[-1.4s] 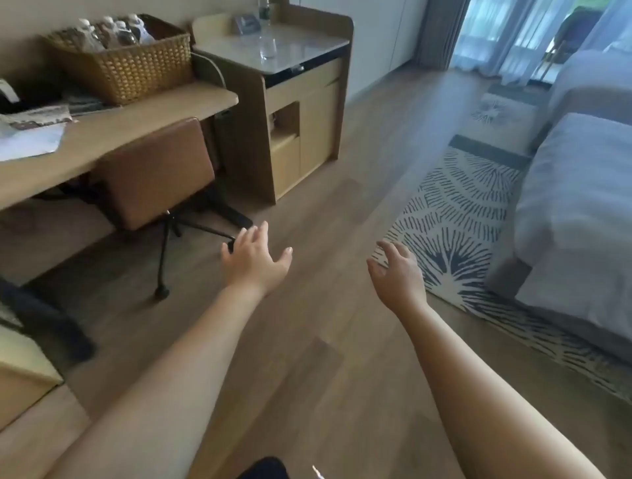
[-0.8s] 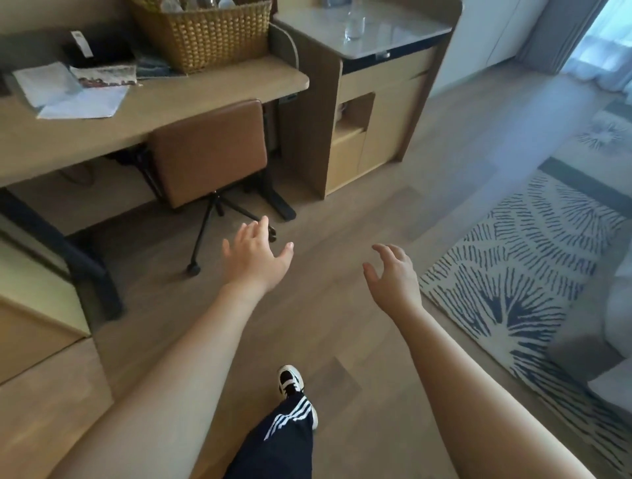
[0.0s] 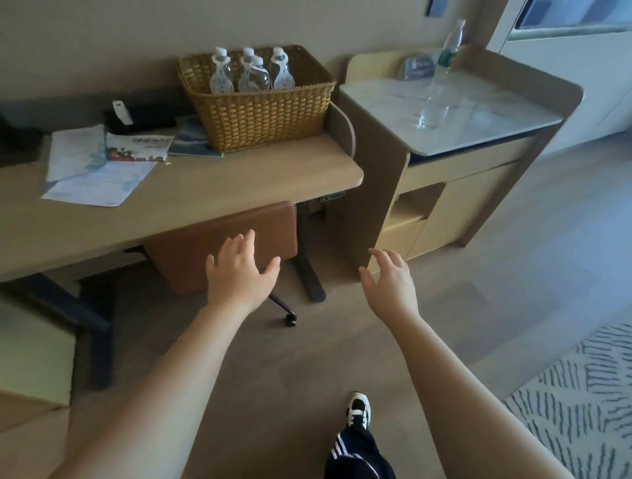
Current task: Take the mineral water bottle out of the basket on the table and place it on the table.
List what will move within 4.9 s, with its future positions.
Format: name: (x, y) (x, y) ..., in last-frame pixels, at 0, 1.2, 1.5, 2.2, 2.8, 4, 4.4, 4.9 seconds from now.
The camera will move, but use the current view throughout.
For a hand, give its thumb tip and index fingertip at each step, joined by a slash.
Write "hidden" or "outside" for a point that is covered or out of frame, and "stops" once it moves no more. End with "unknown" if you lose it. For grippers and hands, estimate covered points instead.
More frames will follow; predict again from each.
clear water bottle with blue label: (257, 79) (257, 79) (257, 79) (259, 91) (246, 58) (149, 158) (149, 165) (141, 165)
clear water bottle with blue label: (282, 73) (282, 73) (282, 73) (281, 78) (279, 54) (174, 133) stops
white paper bottle neck tag: hidden (270, 72) (270, 72) (271, 81) (257, 42) (156, 131) (153, 136) (153, 136)
white paper bottle neck tag: (283, 77) (283, 77) (283, 77) (281, 86) (280, 61) (179, 143) (181, 145) (175, 140)
left hand: (274, 254)/(249, 227) (269, 71)/(245, 57) (266, 68)/(241, 58) (272, 85)/(252, 73) (258, 41)/(233, 34) (162, 133)/(126, 129) (162, 138)/(122, 136) (170, 63)/(114, 40)
right hand: (363, 265)/(371, 247) (305, 74)/(305, 63) (296, 62)/(297, 53) (273, 72)/(280, 58) (271, 46)/(274, 33) (162, 128)/(156, 113) (168, 132)/(158, 116) (172, 69)/(167, 45)

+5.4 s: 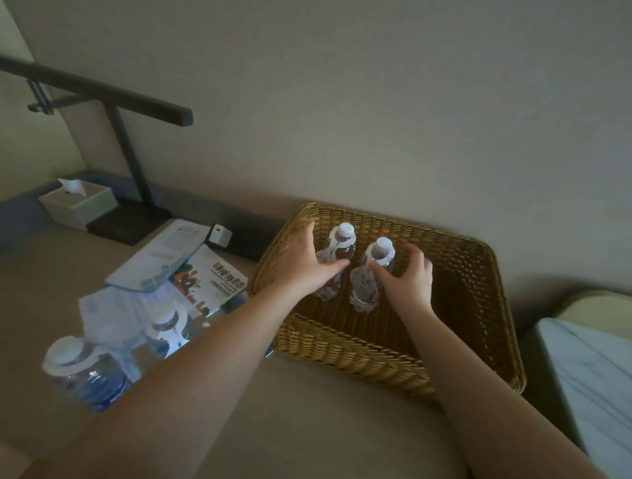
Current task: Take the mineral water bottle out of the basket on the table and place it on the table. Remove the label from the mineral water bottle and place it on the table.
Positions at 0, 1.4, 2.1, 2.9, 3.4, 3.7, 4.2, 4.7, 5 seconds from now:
clear water bottle with blue label: (335, 260) (317, 252) (227, 348) (251, 404) (243, 400) stops
clear water bottle with blue label: (371, 275) (368, 259) (291, 316) (297, 393) (300, 396) (304, 399) (332, 416) (330, 413) (330, 419)
white paper bottle neck tag: (327, 253) (306, 227) (211, 315) (237, 388) (231, 439) stops
white paper bottle neck tag: (363, 279) (361, 269) (291, 339) (310, 415) (308, 420) (308, 422) (353, 438) (336, 442) (356, 458)
left hand: (348, 259)/(312, 217) (339, 243)/(314, 217) (266, 329)/(225, 290) (277, 396)/(242, 368) (311, 382)/(300, 344) (314, 366)/(305, 336) (358, 410)/(319, 345) (339, 412)/(323, 372) (352, 429)/(324, 377)
right hand: (371, 263)/(405, 243) (354, 250)/(376, 233) (275, 315)/(287, 273) (294, 408)/(287, 358) (297, 426)/(312, 338) (307, 432)/(313, 358) (347, 443)/(356, 369) (354, 440)/(356, 411) (357, 421)/(359, 425)

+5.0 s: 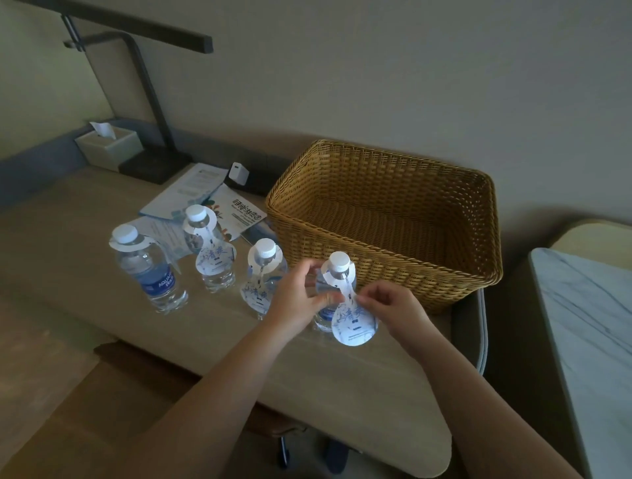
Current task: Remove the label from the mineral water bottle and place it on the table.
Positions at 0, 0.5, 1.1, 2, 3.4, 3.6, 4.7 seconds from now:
clear water bottle with blue label: (265, 277) (265, 277) (265, 277) (265, 277) (259, 286) (252, 285) (281, 283)
white paper bottle neck tag: (257, 291) (257, 291) (257, 291) (257, 291) (263, 295) (267, 305) (425, 365)
white paper bottle neck tag: (353, 319) (352, 296) (412, 355) (426, 363) (431, 353) stops
left hand: (349, 294)/(328, 264) (343, 293)/(333, 264) (347, 297)/(331, 266) (347, 297)/(331, 263) (262, 276)/(255, 245) (265, 277)/(258, 252) (295, 281)/(270, 258)
right hand: (354, 297)/(356, 300) (359, 270)/(355, 272) (423, 335)/(422, 339) (404, 372)/(408, 353) (262, 307)/(284, 276) (276, 296)/(277, 296) (437, 354)/(438, 356)

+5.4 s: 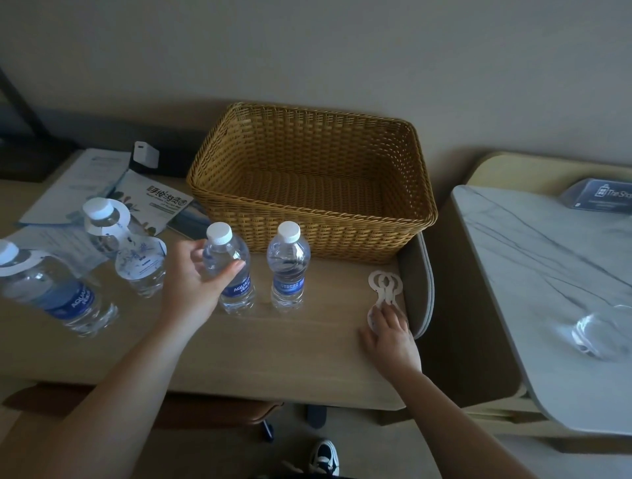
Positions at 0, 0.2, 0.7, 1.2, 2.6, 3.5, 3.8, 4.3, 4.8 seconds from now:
clear water bottle with blue label: (56, 291) (56, 291) (56, 291) (56, 291) (48, 280) (144, 291) (149, 292) (150, 292) (140, 295)
white paper bottle neck tag: (47, 258) (47, 258) (47, 258) (47, 258) (27, 313) (361, 305) (378, 312) (383, 306) (372, 313)
left hand: (241, 264)/(208, 245) (242, 264)/(210, 245) (215, 276)/(188, 254) (43, 308)/outside (24, 300)/(19, 259) (140, 297)/(117, 266) (144, 298)/(122, 268) (144, 299)/(120, 268) (139, 302)/(114, 271)
right hand: (364, 325)/(375, 305) (361, 322)/(377, 301) (267, 321)/(262, 309) (115, 313)/(103, 294) (16, 287)/(23, 287) (373, 294)/(372, 290) (396, 305)/(392, 296) (352, 322)/(378, 306) (255, 335)/(259, 313)

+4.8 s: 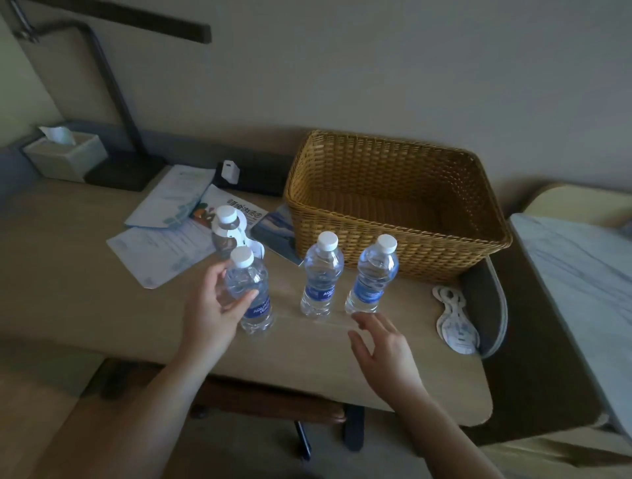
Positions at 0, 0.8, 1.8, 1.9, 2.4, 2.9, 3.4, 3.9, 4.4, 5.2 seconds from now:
clear water bottle with blue label: (249, 290) (179, 277) stops
clear water bottle with blue label: (231, 237) (231, 237) (240, 250) (239, 252) (241, 273) (243, 279) (246, 276) (266, 268) (268, 268) (272, 270)
white paper bottle neck tag: (248, 243) (240, 260) (248, 266) (249, 270) (246, 286) (263, 277) (288, 246) (461, 301) (453, 321) (452, 325)
left hand: (256, 295)/(238, 267) (182, 274)/(159, 251) (233, 254)/(236, 221) (232, 258)/(237, 226) (244, 269)/(251, 244) (238, 286)/(233, 244) (266, 274)/(234, 244) (287, 264)/(259, 240) (287, 267)/(261, 242) (293, 269)/(264, 240)
right hand: (350, 334)/(351, 315) (245, 256)/(251, 247) (254, 243)/(256, 250) (255, 249)/(256, 255) (254, 287)/(264, 268) (271, 266)/(266, 268) (300, 238)/(294, 240) (474, 293)/(471, 294) (469, 315)/(467, 317) (355, 276)/(403, 242)

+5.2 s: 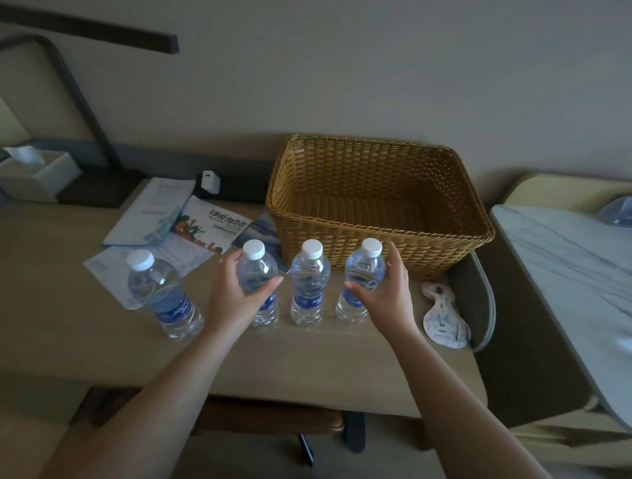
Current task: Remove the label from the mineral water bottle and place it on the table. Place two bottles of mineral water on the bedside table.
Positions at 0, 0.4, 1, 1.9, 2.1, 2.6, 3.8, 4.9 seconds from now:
clear water bottle with blue label: (259, 282) (259, 283) (254, 320) outside outside hidden hidden hidden
clear water bottle with blue label: (360, 281) (361, 283) (362, 329) outside hidden hidden hidden hidden
left hand: (281, 281)/(249, 253) (284, 283)/(250, 255) (280, 329)/(253, 290) outside outside unknown
right hand: (344, 283)/(390, 244) (345, 280)/(372, 250) (344, 325)/(382, 296) outside unknown

